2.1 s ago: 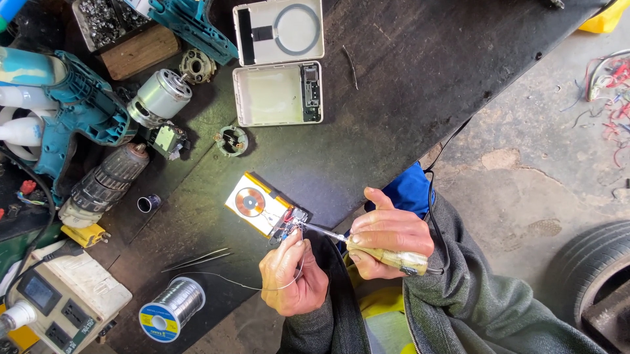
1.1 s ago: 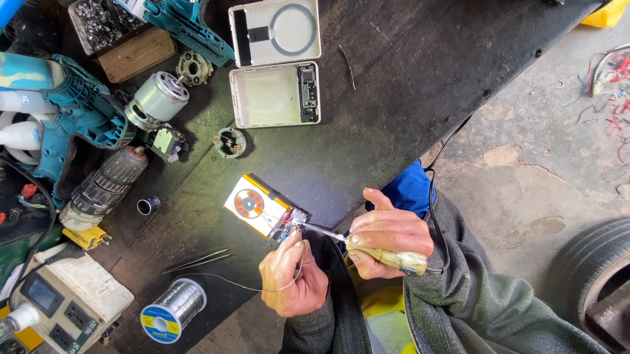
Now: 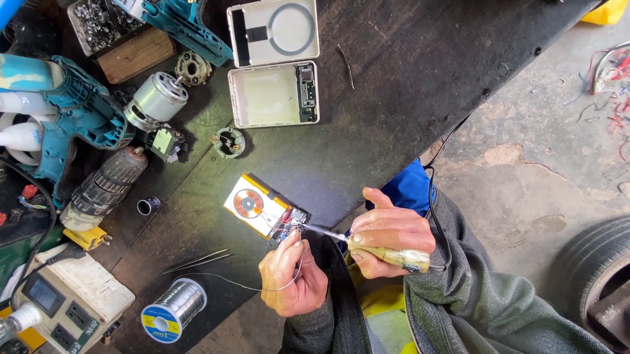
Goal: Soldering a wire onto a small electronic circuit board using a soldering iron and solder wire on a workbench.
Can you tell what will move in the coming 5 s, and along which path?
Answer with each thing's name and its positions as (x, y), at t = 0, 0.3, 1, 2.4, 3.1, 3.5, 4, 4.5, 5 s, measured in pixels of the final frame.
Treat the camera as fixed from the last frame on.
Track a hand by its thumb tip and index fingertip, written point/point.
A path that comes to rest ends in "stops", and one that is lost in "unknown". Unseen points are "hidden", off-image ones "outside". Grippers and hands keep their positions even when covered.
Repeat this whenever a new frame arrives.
soldering iron with yellowish handle: (385, 254) (381, 254) (381, 254) (376, 272) (372, 271) (389, 259) (586, 225) (624, 248) (421, 271)
solder wire spool with blue and yellow label: (173, 311) (173, 311) (173, 311) (173, 311) (173, 311) (173, 311) (305, 293) (464, 27) (435, 46)
left hand: (304, 244)/(300, 246) (304, 244)/(300, 245) (303, 244)/(299, 245) (237, 309)/(240, 312) (287, 328)/(246, 311) (201, 323)/(129, 316) (341, 293)/(298, 258) (471, 68)/outside (195, 283)/(177, 268)
right hand: (354, 246)/(358, 240) (350, 247)/(354, 241) (351, 245)/(354, 240) (354, 267)/(353, 264) (356, 265)/(350, 259) (377, 255)/(372, 253) (582, 221)/(578, 215) outside/(625, 244) (406, 272)/(403, 265)

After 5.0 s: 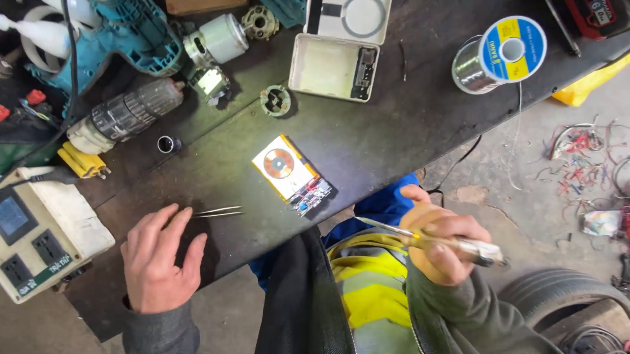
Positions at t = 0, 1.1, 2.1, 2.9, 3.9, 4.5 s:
soldering iron with yellowish handle: (445, 244) (370, 239) (352, 251) stops
metal tweezers: (211, 213) (235, 264) (259, 254) (265, 257) stops
left hand: (202, 233)/(189, 212) (233, 274)/(241, 267) (271, 242)/(269, 239) (270, 249)/(277, 245) (273, 248)/(278, 244) (275, 247)/(279, 243)
right hand: (430, 244)/(429, 237) (344, 232)/(347, 228) (329, 240)/(333, 236) stops

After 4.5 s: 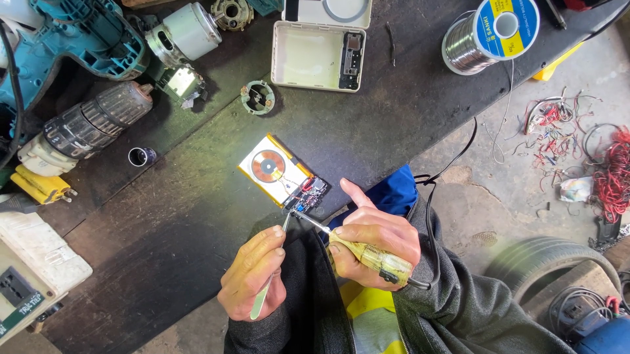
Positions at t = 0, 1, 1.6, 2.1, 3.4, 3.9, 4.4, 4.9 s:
soldering iron with yellowish handle: (362, 251) (363, 253) (363, 253) (375, 251) (358, 253) (358, 253) (379, 246) (386, 227)
metal tweezers: (270, 267) (269, 268) (268, 266) (257, 267) (246, 263) (246, 263) (243, 260) (227, 245)
left hand: (277, 256)/(281, 252) (278, 257)/(280, 253) (279, 256)/(280, 252) (270, 256)/(268, 253) (260, 251)/(256, 252) (260, 252)/(256, 252) (259, 248)/(253, 246) (241, 241)/(232, 233)
right hand: (334, 241)/(339, 236) (337, 241)/(341, 237) (337, 240)/(342, 236) (350, 248)/(354, 238) (336, 239)/(339, 235) (335, 239)/(339, 234) (357, 243)/(357, 236) (377, 237)/(371, 219)

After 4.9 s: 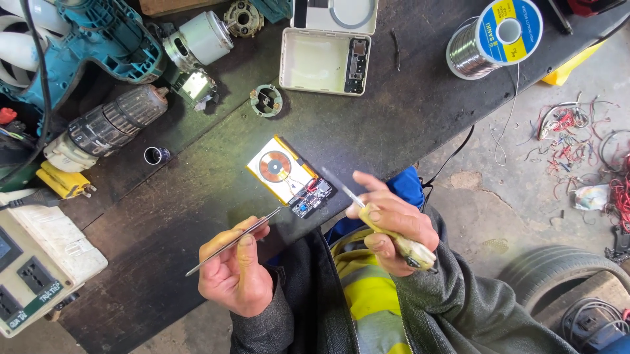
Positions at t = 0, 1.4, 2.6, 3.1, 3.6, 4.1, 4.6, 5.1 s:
soldering iron with yellowish handle: (386, 226) (447, 237) (519, 200) (544, 181) outside outside outside outside
metal tweezers: (234, 241) (402, 253) (480, 227) (501, 211) outside (623, 46) (530, 123) (442, 196)
left hand: (247, 237)/(239, 230) (420, 250)/(419, 227) (518, 212)/(514, 204) (541, 197)/(537, 183) outside outside (617, 136)/outside (479, 197)/(448, 141)
right hand: (378, 236)/(371, 218) (494, 264)/(474, 193) (493, 222)/(497, 193) (510, 214)/(520, 178) outside outside outside (452, 197)/(439, 194)

